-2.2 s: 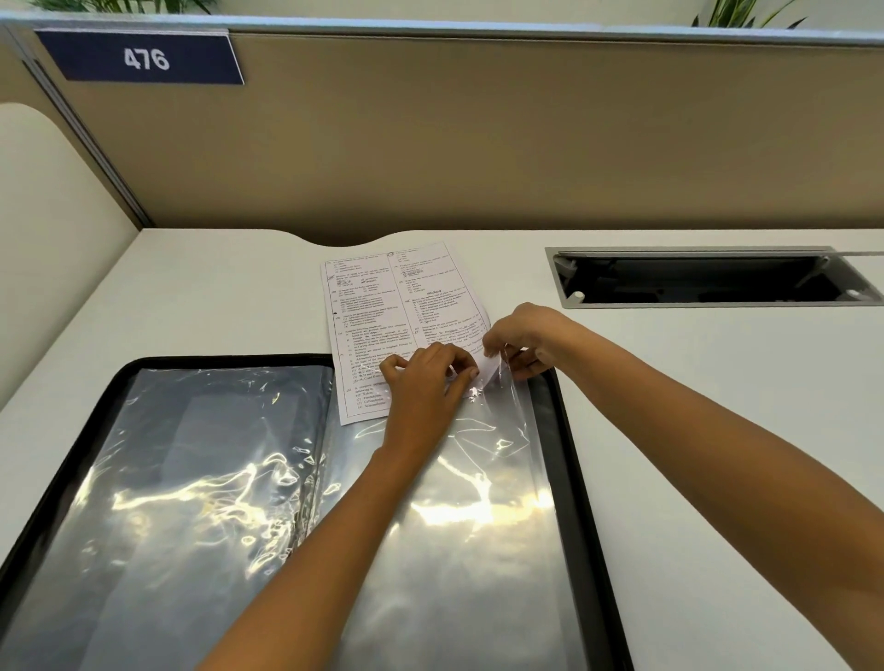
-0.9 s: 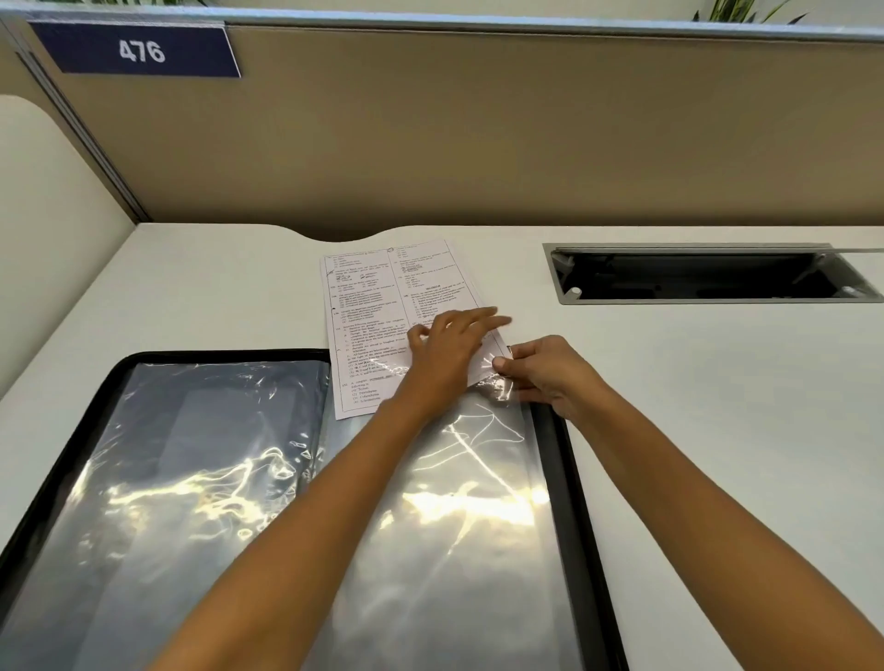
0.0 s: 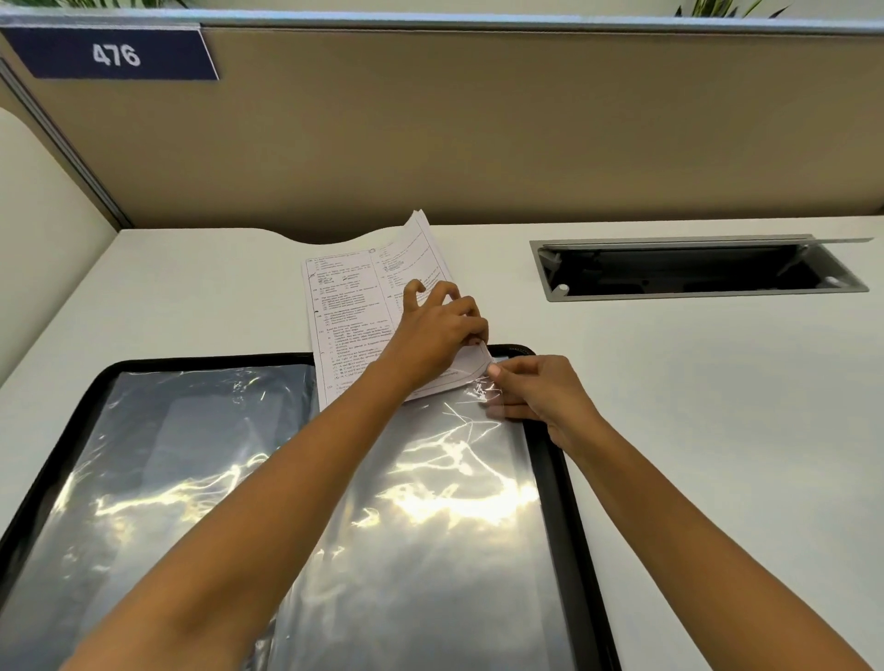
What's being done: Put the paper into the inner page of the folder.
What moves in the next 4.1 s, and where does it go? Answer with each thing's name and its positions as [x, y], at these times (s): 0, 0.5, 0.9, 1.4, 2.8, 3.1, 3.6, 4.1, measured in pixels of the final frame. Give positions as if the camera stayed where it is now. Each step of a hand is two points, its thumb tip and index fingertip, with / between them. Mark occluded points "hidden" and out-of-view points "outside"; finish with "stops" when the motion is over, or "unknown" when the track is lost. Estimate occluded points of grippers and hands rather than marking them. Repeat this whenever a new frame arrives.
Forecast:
printed sheet with boxed columns: [384, 315] [381, 314] [390, 318] [391, 325] [400, 335] stops
printed sheet with Aakash watermark: hidden hidden hidden hidden [486, 312] [479, 297] [474, 285] [508, 285]
left hand: [471, 333]/[478, 334] [473, 334]/[481, 335] [465, 330]/[491, 336] [450, 333]/[455, 326] [452, 366]/[440, 345] [456, 369]/[442, 340] [449, 368]/[441, 358] [446, 369]/[444, 364]
right hand: [487, 368]/[488, 375] [487, 350]/[488, 363] [480, 351]/[488, 363] [466, 338]/[476, 345] [461, 330]/[472, 325] [456, 307]/[464, 320] [474, 290]/[466, 312] [554, 267]/[551, 281]

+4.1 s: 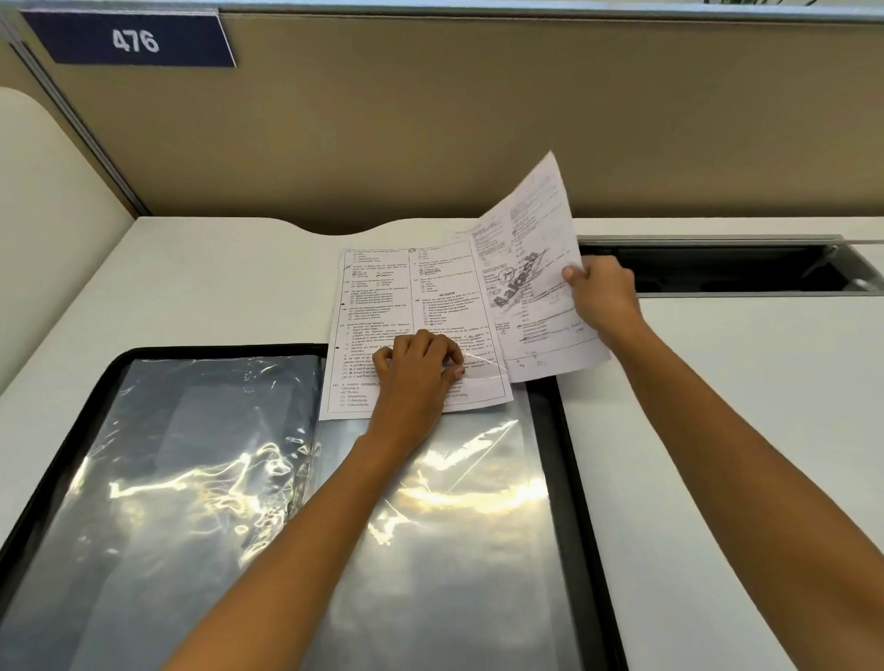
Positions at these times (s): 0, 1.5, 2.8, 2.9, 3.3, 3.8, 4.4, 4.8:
printed sheet with boxed columns: [414, 325] [416, 338] [417, 392] [417, 392] [417, 392] [418, 396] [420, 419] [421, 454]
printed sheet with Aakash watermark: [522, 281] [418, 198] [432, 252] [430, 252] [417, 291] [418, 299] [418, 318] [419, 340]
left hand: [457, 364]/[456, 359] [461, 363]/[465, 358] [368, 342]/[372, 348] [353, 341]/[363, 347] [331, 321]/[323, 313] [342, 303]/[328, 315] [355, 330]/[343, 329] [349, 313]/[342, 327]
right hand: [570, 263]/[567, 277] [470, 243]/[461, 244] [488, 285]/[485, 286] [487, 286]/[485, 288] [469, 305]/[487, 308] [483, 303]/[491, 277] [482, 300]/[485, 280] [483, 306]/[477, 306]

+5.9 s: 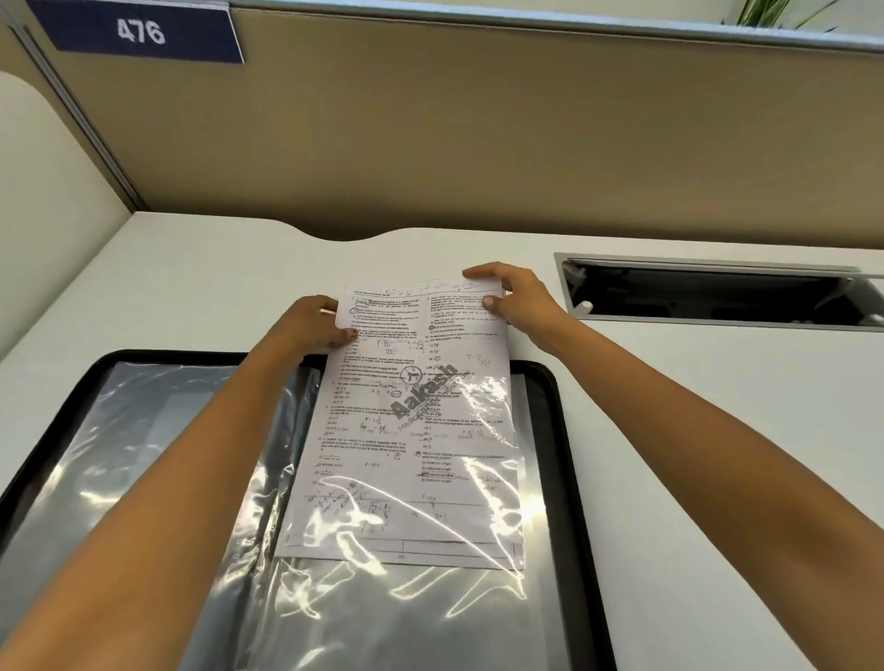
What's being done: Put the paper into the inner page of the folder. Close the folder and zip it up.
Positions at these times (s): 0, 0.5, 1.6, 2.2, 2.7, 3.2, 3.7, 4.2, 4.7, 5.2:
navy zip folder with clear sleeves: [280, 526] [280, 526] [280, 526] [280, 526] [280, 526] [280, 526] [280, 526] [286, 517] [299, 549] [456, 514]
printed sheet with boxed columns: [402, 552] [400, 584] hidden hidden hidden hidden hidden hidden hidden hidden
printed sheet with Aakash watermark: [412, 401] [412, 426] [403, 531] [398, 577] [408, 595] stops
left hand: [357, 326]/[347, 313] [357, 310]/[353, 293] [380, 370]/[375, 365] [404, 365]/[397, 371] [384, 394]/[385, 362] [347, 631]/[356, 558] outside outside outside outside
right hand: [486, 307]/[465, 278] [477, 316]/[460, 295] [438, 371]/[446, 379] [413, 362]/[442, 394] [458, 389]/[463, 370] outside/[388, 598] outside/[464, 636] outside/[470, 640] outside outside

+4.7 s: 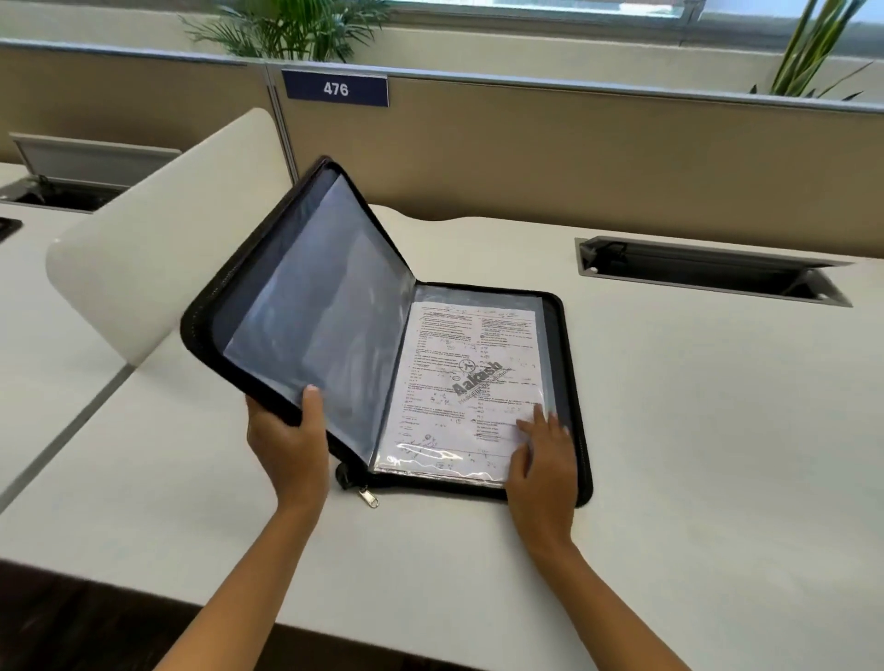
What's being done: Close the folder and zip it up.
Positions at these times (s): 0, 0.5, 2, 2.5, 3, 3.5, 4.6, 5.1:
navy zip folder with clear sleeves: [398, 362] [489, 364] [492, 376] [489, 377] [489, 374] [484, 373] [478, 382] [474, 381]
left hand: [308, 385]/[269, 366] [498, 454]/[520, 381] [348, 480]/[363, 476] [340, 478]/[354, 473] [337, 478]/[349, 470] [335, 472]/[344, 462] [574, 486]/[580, 458] [571, 476]/[578, 448]
right hand: [529, 448]/[520, 422] [600, 474]/[595, 445] [376, 523]/[384, 516] [450, 512]/[448, 516] [532, 512]/[535, 518] [595, 510]/[599, 516] [600, 480]/[600, 480] [595, 463]/[595, 463]

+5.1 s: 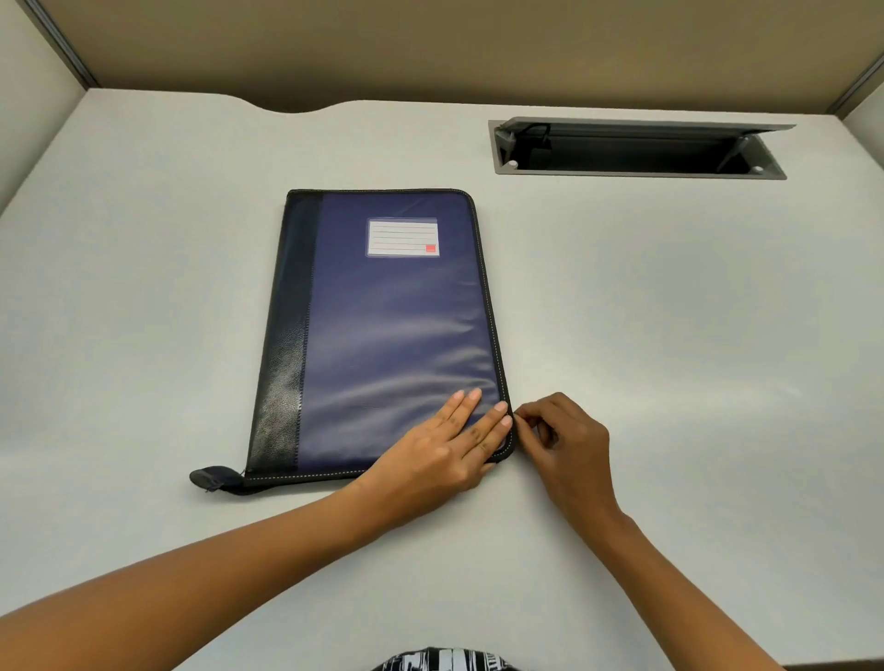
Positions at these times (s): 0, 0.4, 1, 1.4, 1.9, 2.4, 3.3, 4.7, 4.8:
left hand: [495, 449]/[503, 411] [491, 450]/[504, 412] [487, 447]/[500, 412] [482, 456]/[498, 422] [483, 455]/[497, 420] [481, 461]/[495, 425] [404, 213]/[395, 189] [455, 185]/[452, 188] [455, 185]/[454, 186]
right hand: [523, 422]/[523, 424] [522, 421]/[522, 424] [520, 455]/[519, 454] [520, 399]/[522, 403] [501, 288]/[501, 290] [492, 214]/[491, 217] [486, 210]/[483, 212] [457, 187]/[458, 178] [456, 192]/[461, 183]

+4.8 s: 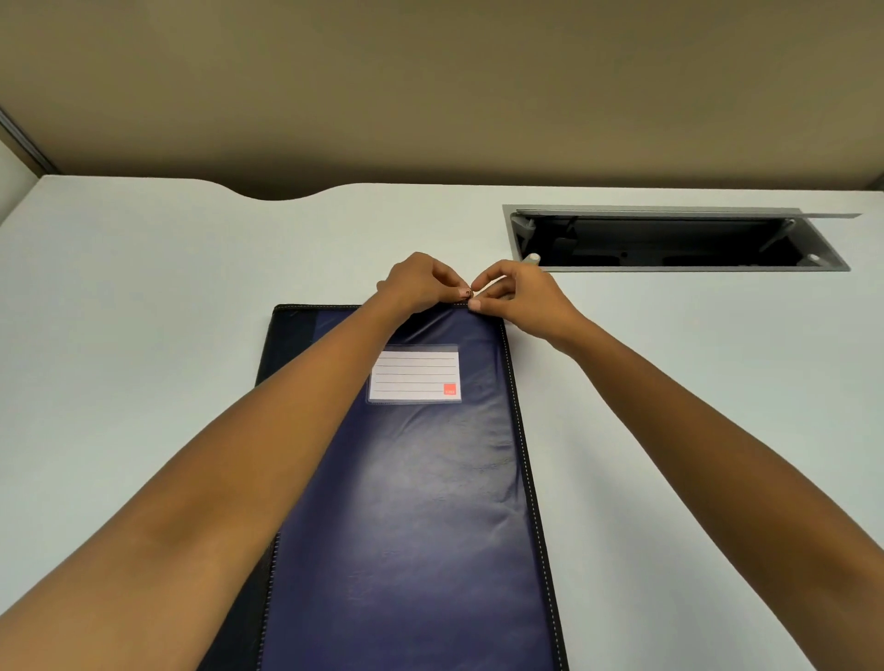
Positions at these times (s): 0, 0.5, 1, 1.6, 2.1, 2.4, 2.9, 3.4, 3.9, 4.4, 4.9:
navy zip folder with clear sleeves: [389, 491] [385, 487] [385, 486] [385, 483] [384, 480] [384, 480] [385, 481] [392, 484] [388, 485] [387, 490] [383, 523]
left hand: [470, 293]/[469, 294] [452, 288]/[457, 297] [446, 293]/[446, 304] [439, 280]/[425, 291] [457, 274]/[439, 290] [434, 263]/[418, 289] [410, 264]/[410, 285] [303, 252]/[313, 283] [271, 267]/[266, 292] [262, 303]/[259, 306] [247, 478]/[242, 422]
right hand: [472, 306]/[477, 292] [476, 307]/[479, 302] [477, 310]/[477, 304] [482, 311]/[479, 304] [484, 310]/[483, 304] [484, 310]/[483, 304] [486, 310]/[482, 302] [502, 313]/[495, 306] [494, 309]/[487, 303] [488, 307]/[489, 303] [514, 446]/[524, 420]

